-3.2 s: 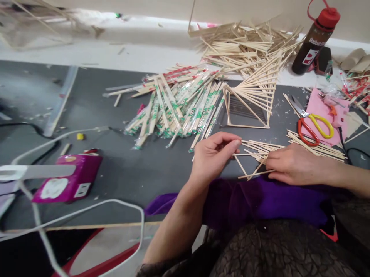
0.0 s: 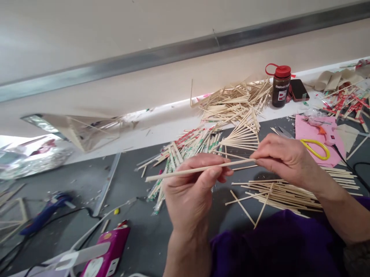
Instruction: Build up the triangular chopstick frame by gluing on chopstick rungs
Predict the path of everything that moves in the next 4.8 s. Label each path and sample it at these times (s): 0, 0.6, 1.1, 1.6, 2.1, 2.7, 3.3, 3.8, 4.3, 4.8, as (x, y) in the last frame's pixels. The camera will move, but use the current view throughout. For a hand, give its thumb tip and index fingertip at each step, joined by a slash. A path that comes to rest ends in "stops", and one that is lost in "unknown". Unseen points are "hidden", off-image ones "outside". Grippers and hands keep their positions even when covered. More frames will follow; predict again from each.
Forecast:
bare wooden chopstick: (202, 169) (241, 149) (238, 151) stops
left hand: (219, 166)/(220, 162) (217, 157)/(210, 148) (214, 155)/(210, 148) (213, 155)/(210, 147) (214, 153)/(211, 147) stops
right hand: (258, 160)/(251, 164) (267, 154)/(264, 157) (263, 155)/(259, 157) (262, 157)/(257, 158) (263, 155)/(257, 155) (263, 154)/(260, 150) (262, 154)/(259, 151) (260, 155)/(259, 155) stops

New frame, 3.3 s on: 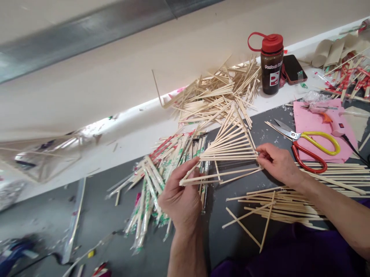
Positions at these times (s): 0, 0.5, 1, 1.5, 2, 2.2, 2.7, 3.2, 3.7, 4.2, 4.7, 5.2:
left hand: (196, 167)/(195, 161) (195, 168)/(194, 162) (196, 168)/(194, 163) (195, 169)/(194, 163) (196, 171)/(191, 165) (194, 170)/(190, 165) (194, 169)/(190, 165) (194, 171)/(188, 168) (195, 170)/(188, 167) (194, 169)/(189, 167) stops
right hand: (260, 158)/(256, 155) (258, 159)/(257, 159) (258, 159)/(257, 161) (258, 159)/(258, 162) (258, 160)/(258, 163) (258, 162)/(257, 164) (257, 164)/(256, 165) (258, 166)/(257, 168) (257, 166)/(256, 167) stops

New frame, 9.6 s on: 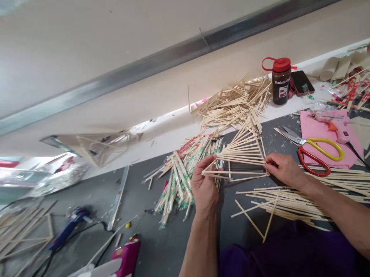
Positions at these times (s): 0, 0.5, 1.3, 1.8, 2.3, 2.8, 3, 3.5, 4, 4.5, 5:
bare wooden chopstick: (240, 162) (241, 160) (228, 180) (214, 202) (223, 193) (234, 190) (238, 188) (240, 183) (240, 181) (242, 181) (245, 181)
red and yellow handled scissors: (305, 145) (305, 145) (305, 145) (305, 145) (305, 145) (305, 145) (305, 145) (308, 146) (314, 158) (341, 171) (341, 171)
pink hot glue gun: (334, 122) (334, 122) (334, 122) (334, 122) (334, 122) (334, 122) (334, 122) (334, 122) (334, 122) (334, 122) (348, 115)
left hand: (214, 164)/(210, 159) (214, 163)/(212, 157) (205, 165)/(200, 160) (250, 199)/(248, 195) (254, 199)/(250, 198) (260, 204)/(255, 202) (262, 201)/(258, 201) (264, 200)/(261, 199) (265, 198)/(262, 196) stops
right hand: (265, 166)/(265, 167) (267, 163)/(267, 167) (274, 164)/(276, 167) (262, 200)/(264, 196) (266, 189)/(266, 194) (345, 126)/(342, 132) (346, 130)/(347, 126) (315, 146)/(316, 142) (320, 154)/(315, 147) (335, 134)/(344, 128) (356, 120)/(350, 121)

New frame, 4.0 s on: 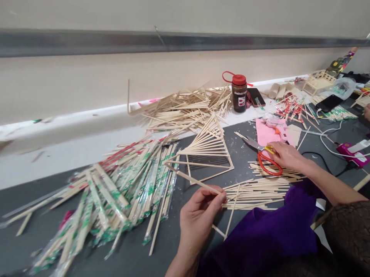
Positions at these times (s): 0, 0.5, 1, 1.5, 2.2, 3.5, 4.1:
bare wooden chopstick: (198, 182) (201, 182) (204, 182) (243, 173) (254, 146) (251, 145) (257, 149)
red and yellow handled scissors: (262, 152) (272, 155) stops
pink hot glue gun: (276, 126) (276, 126) (284, 122) (276, 131) (272, 128) (278, 135) (276, 138)
left hand: (224, 194)/(222, 194) (227, 194)/(224, 194) (227, 193)/(223, 195) (277, 167)/(276, 173) (278, 145)/(277, 147) (273, 146)/(272, 161) (271, 149)/(273, 160)
right hand: (270, 152)/(267, 148) (279, 137)/(285, 133) (288, 126)/(286, 127) (280, 131)/(281, 137) (272, 142)/(272, 143) unknown

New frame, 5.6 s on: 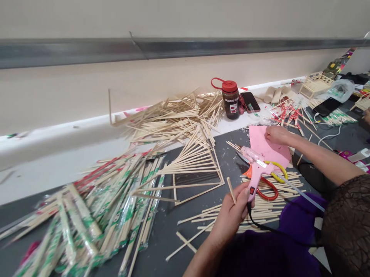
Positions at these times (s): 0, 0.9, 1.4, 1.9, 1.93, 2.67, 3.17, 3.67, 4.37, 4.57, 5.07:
bare wooden chopstick: (232, 192) (234, 193) (233, 193) (236, 192) (236, 192) (221, 193) (233, 197) (241, 190) (122, 245) (73, 253) outside
pink hot glue gun: (258, 168) (259, 168) (258, 166) (259, 168) (259, 168) (247, 160) (253, 165) (253, 164) (239, 169) (222, 175) (171, 162)
left hand: (251, 186)/(258, 187) (253, 188)/(258, 187) (253, 188)/(259, 188) (253, 189)/(259, 188) (253, 189)/(259, 188) (245, 187)/(255, 185) (256, 196)/(263, 184) (259, 196)/(261, 179) (153, 207)/(179, 195) (113, 211)/(141, 202) (42, 222)/(50, 226)
right hand: (268, 137)/(268, 138) (265, 132)/(263, 133) (266, 130)/(262, 129) (277, 139)/(278, 140) (277, 138)/(277, 139) (277, 154)/(276, 157) (260, 196)/(250, 186) (253, 187)/(252, 190) (232, 188)/(226, 180) (222, 198)/(212, 193) (162, 200)/(162, 191)

